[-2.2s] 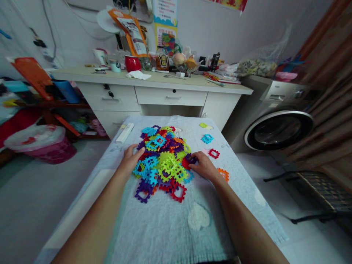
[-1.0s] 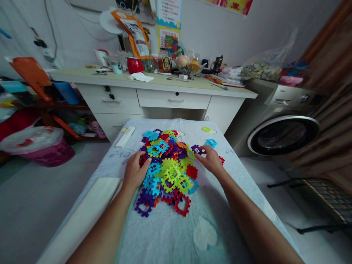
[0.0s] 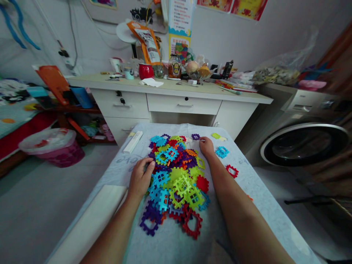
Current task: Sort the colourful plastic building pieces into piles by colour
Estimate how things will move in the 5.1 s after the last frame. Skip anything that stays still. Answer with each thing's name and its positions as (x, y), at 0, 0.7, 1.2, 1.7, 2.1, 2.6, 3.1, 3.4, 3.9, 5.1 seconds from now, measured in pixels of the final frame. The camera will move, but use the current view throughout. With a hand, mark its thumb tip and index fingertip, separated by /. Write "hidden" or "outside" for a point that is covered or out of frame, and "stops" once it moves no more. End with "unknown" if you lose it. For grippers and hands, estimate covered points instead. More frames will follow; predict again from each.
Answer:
orange plastic building piece: (191, 153) (191, 153) (195, 146) (220, 160) (247, 194) (253, 204) (250, 199) stops
right hand: (200, 142)/(198, 140) (192, 159)/(188, 152) (197, 144)/(197, 145) (220, 155)/(218, 154) (244, 184)/(241, 183) (246, 191)/(245, 191) (222, 175)/(220, 173) (207, 170)/(200, 159) (209, 162)/(206, 161) unknown

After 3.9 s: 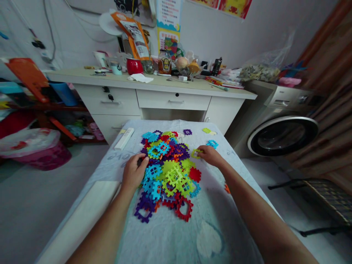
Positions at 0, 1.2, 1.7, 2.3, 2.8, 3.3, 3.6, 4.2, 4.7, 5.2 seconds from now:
lime green plastic building piece: (196, 153) hidden (207, 130) stops
purple plastic building piece: hidden (183, 146) (183, 146) (183, 146) (183, 146) (183, 146) (185, 144) (191, 133) (191, 129) (188, 130)

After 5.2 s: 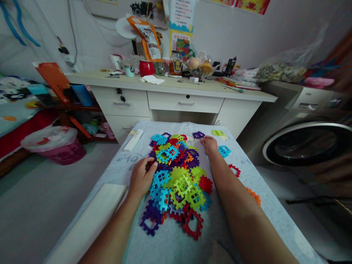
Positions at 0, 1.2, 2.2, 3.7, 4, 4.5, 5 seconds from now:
purple plastic building piece: (193, 154) (195, 153) (199, 142) (200, 135) stops
right hand: (201, 137)/(206, 137) (196, 152)/(199, 151) (199, 141)/(204, 141) (172, 149)/(173, 145) (178, 151)/(175, 150) (198, 160)/(195, 157) (203, 166)/(202, 163)

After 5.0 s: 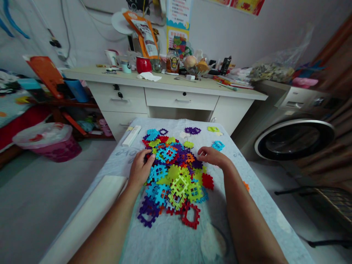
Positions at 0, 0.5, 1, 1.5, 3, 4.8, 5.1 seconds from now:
solid purple plastic building piece: (197, 164) (200, 157) (198, 136) (196, 129) stops
lime green plastic building piece: (188, 144) (188, 144) (188, 144) (188, 144) (191, 139) hidden (211, 130)
right hand: (198, 159)/(198, 156) (202, 156)/(201, 154) (200, 138)/(200, 137) (198, 130)/(196, 130) (195, 143)/(195, 143) unknown

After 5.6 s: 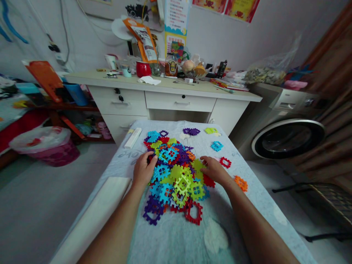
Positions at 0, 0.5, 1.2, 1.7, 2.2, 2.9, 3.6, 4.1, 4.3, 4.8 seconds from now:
lime green plastic building piece: (197, 166) (200, 163) (217, 134) (214, 132) stops
solid red plastic building piece: (208, 180) (208, 180) (208, 180) (208, 180) (208, 180) (209, 177) (234, 161) stops
right hand: (203, 170)/(200, 159) (204, 163)/(204, 164) (217, 137)/(221, 136) (216, 135)/(219, 133) (215, 137)/(218, 136) (211, 185)/(207, 174) (233, 164)/(235, 158) (222, 166)/(219, 162) (209, 174)/(204, 167) (209, 176)/(203, 171)

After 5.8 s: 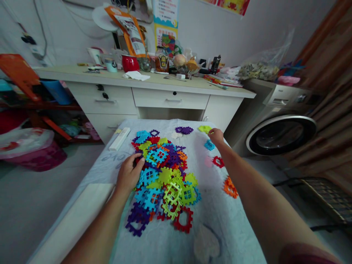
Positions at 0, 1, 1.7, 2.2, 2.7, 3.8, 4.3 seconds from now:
lime green plastic building piece: (191, 180) (191, 180) (191, 180) (200, 144) (206, 128) stops

